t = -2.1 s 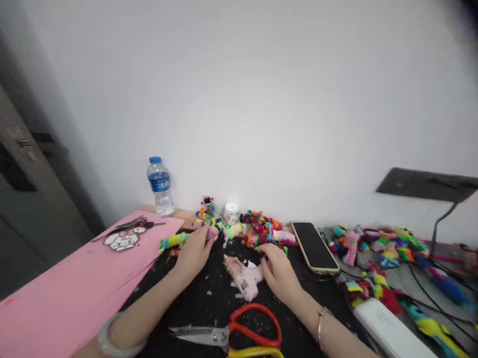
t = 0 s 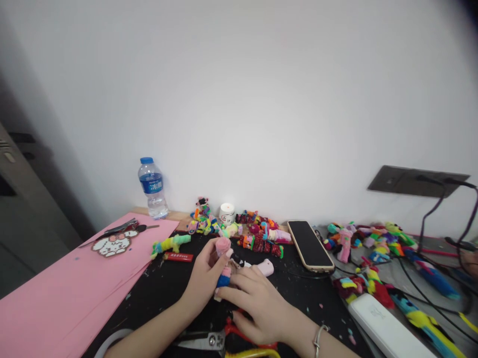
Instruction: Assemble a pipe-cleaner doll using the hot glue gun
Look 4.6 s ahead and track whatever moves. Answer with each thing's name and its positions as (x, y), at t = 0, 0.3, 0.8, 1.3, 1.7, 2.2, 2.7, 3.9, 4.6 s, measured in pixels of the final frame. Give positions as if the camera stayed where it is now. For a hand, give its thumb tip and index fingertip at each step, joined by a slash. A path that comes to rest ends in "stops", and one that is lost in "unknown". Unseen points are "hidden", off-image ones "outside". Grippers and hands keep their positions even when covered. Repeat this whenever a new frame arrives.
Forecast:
pink and lavender pipe-cleaner roll: (223, 248) (221, 246) (223, 247) (228, 253) (229, 255) (231, 257) (233, 261) (235, 266) (235, 268)
blue and pink pipe-cleaner roll: (223, 279) (234, 278) (250, 257) (259, 244) (257, 249) (262, 251) (259, 248) (255, 256) (254, 259)
left hand: (230, 250)/(229, 245) (226, 248)/(225, 241) (226, 251)/(227, 241) (228, 258)/(233, 246) (228, 260)/(234, 246) (231, 264)/(233, 244) (234, 267)/(233, 259) (237, 273)/(237, 265) (237, 275)/(237, 267)
right hand: (238, 313)/(217, 297) (245, 289)/(240, 292) (256, 262)/(261, 264) (264, 245)/(259, 242) (259, 253)/(256, 235) (260, 251)/(261, 244) (257, 253)/(256, 238) (252, 265)/(253, 253) (250, 267)/(252, 257)

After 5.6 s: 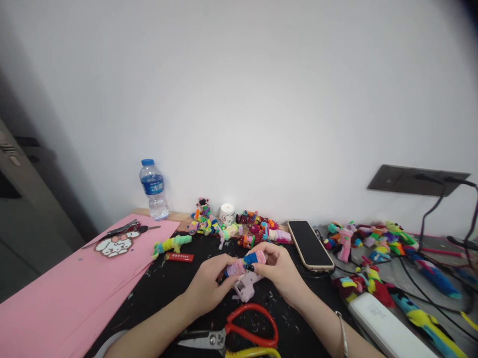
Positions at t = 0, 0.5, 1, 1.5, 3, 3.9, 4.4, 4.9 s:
pink and lavender pipe-cleaner roll: (235, 267) (235, 261) (235, 265) (235, 267) (234, 262) hidden hidden (205, 236)
blue and pink pipe-cleaner roll: (254, 259) (253, 256) (255, 261) (255, 263) (254, 260) hidden hidden (210, 225)
left hand: (238, 274)/(238, 268) (235, 266)/(237, 258) (237, 271)/(240, 263) (238, 273)/(240, 267) (235, 268)/(239, 260) unknown
right hand: (250, 268)/(251, 258) (260, 252)/(254, 251) (256, 258)/(250, 257) (256, 260)/(251, 262) (258, 264)/(250, 249) (262, 266)/(256, 253) (258, 271)/(250, 260) (261, 267)/(252, 257)

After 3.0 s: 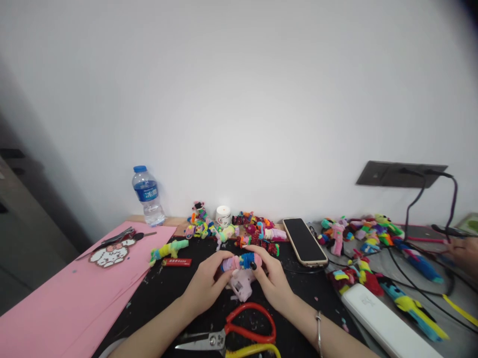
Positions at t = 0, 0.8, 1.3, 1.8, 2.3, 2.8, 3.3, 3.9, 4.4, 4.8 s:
pink and lavender pipe-cleaner roll: (231, 264) hidden hidden (201, 239) (226, 261) (234, 270) (236, 268) (240, 272) (239, 267) (231, 275)
blue and pink pipe-cleaner roll: (249, 261) hidden hidden (206, 228) (242, 256) (250, 271) (254, 267) (258, 270) (258, 269) (251, 282)
right hand: (254, 264)/(246, 249) (258, 265)/(251, 253) (255, 270)/(246, 261) (257, 266)/(248, 258) (254, 272)/(257, 244) (251, 275)/(247, 270) (255, 267)/(251, 265) (261, 267)/(254, 268) (261, 269)/(254, 267) (247, 288)/(244, 280)

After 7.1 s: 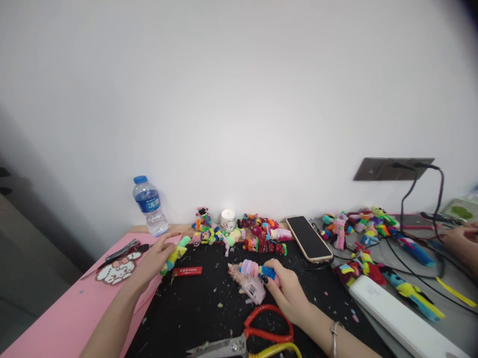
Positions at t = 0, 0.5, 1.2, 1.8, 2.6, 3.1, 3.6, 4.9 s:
green and yellow pipe-cleaner doll: (176, 256) (181, 252) (185, 256) (184, 251) (178, 243) (190, 246) (188, 248) (187, 251)
left hand: (178, 241)/(181, 236) (191, 251)/(188, 248) (191, 244)/(191, 250) (188, 244)/(187, 244) (181, 243)/(174, 252) (186, 248)/(188, 251) (188, 249)/(183, 260) (187, 255)/(182, 267)

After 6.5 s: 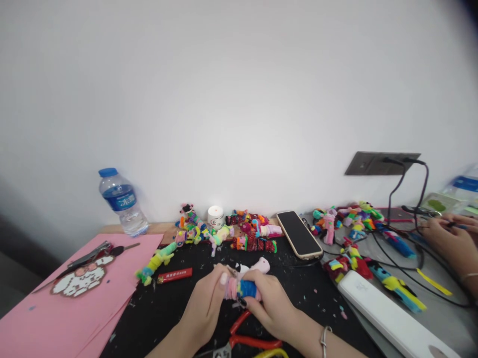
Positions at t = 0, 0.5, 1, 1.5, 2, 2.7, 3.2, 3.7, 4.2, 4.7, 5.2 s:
pink and lavender pipe-cleaner roll: (232, 288) (229, 275) (230, 275) (230, 275) (230, 276) (232, 274) (232, 279) (232, 280) (227, 275) (227, 284) (228, 284)
blue and pink pipe-cleaner roll: (249, 289) (251, 278) (251, 278) (250, 278) (250, 278) (254, 276) (251, 278) (251, 277) (249, 281) stops
left hand: (225, 276)/(233, 288) (226, 280)/(228, 268) (226, 281)/(228, 270) (227, 279)/(232, 269) (227, 281)/(233, 270) (227, 282)/(230, 265) (231, 285)/(234, 276) (232, 285)/(236, 279) (224, 278)/(227, 270) (226, 282)/(232, 281) (227, 282)/(233, 284)
right hand: (248, 299)/(242, 289) (255, 286)/(250, 271) (255, 285)/(250, 275) (255, 285)/(246, 274) (253, 285)/(246, 274) (257, 282)/(250, 268) (255, 282)/(248, 278) (254, 281)/(248, 277) (252, 292)/(245, 274) (252, 293)/(244, 286) (251, 292)/(246, 289)

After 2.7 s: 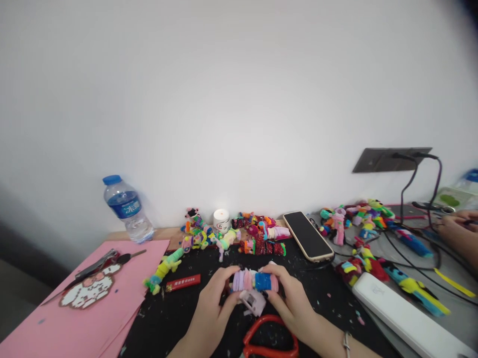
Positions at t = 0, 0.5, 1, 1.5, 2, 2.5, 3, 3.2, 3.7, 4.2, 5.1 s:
pink and lavender pipe-cleaner roll: (243, 280) (243, 286) (243, 286) (237, 282) (238, 291) (239, 291) (241, 285) (247, 270) stops
blue and pink pipe-cleaner roll: (265, 282) (262, 284) (262, 283) (260, 287) (260, 291) (261, 291) (265, 286) (270, 273) stops
left hand: (238, 289)/(240, 271) (242, 292)/(245, 282) (243, 293)/(246, 286) (235, 285)/(237, 276) (237, 289)/(243, 287) (238, 289)/(244, 291) (227, 282)/(231, 272) (223, 269)/(215, 257) (220, 263)/(213, 251) (216, 260)/(210, 249) (209, 253)/(207, 263)
right hand: (268, 288)/(261, 274) (266, 288)/(259, 284) (266, 287)/(259, 283) (264, 299)/(256, 280) (264, 300)/(256, 293) (263, 299)/(258, 296) (266, 292)/(260, 286) (272, 279)/(265, 276) stops

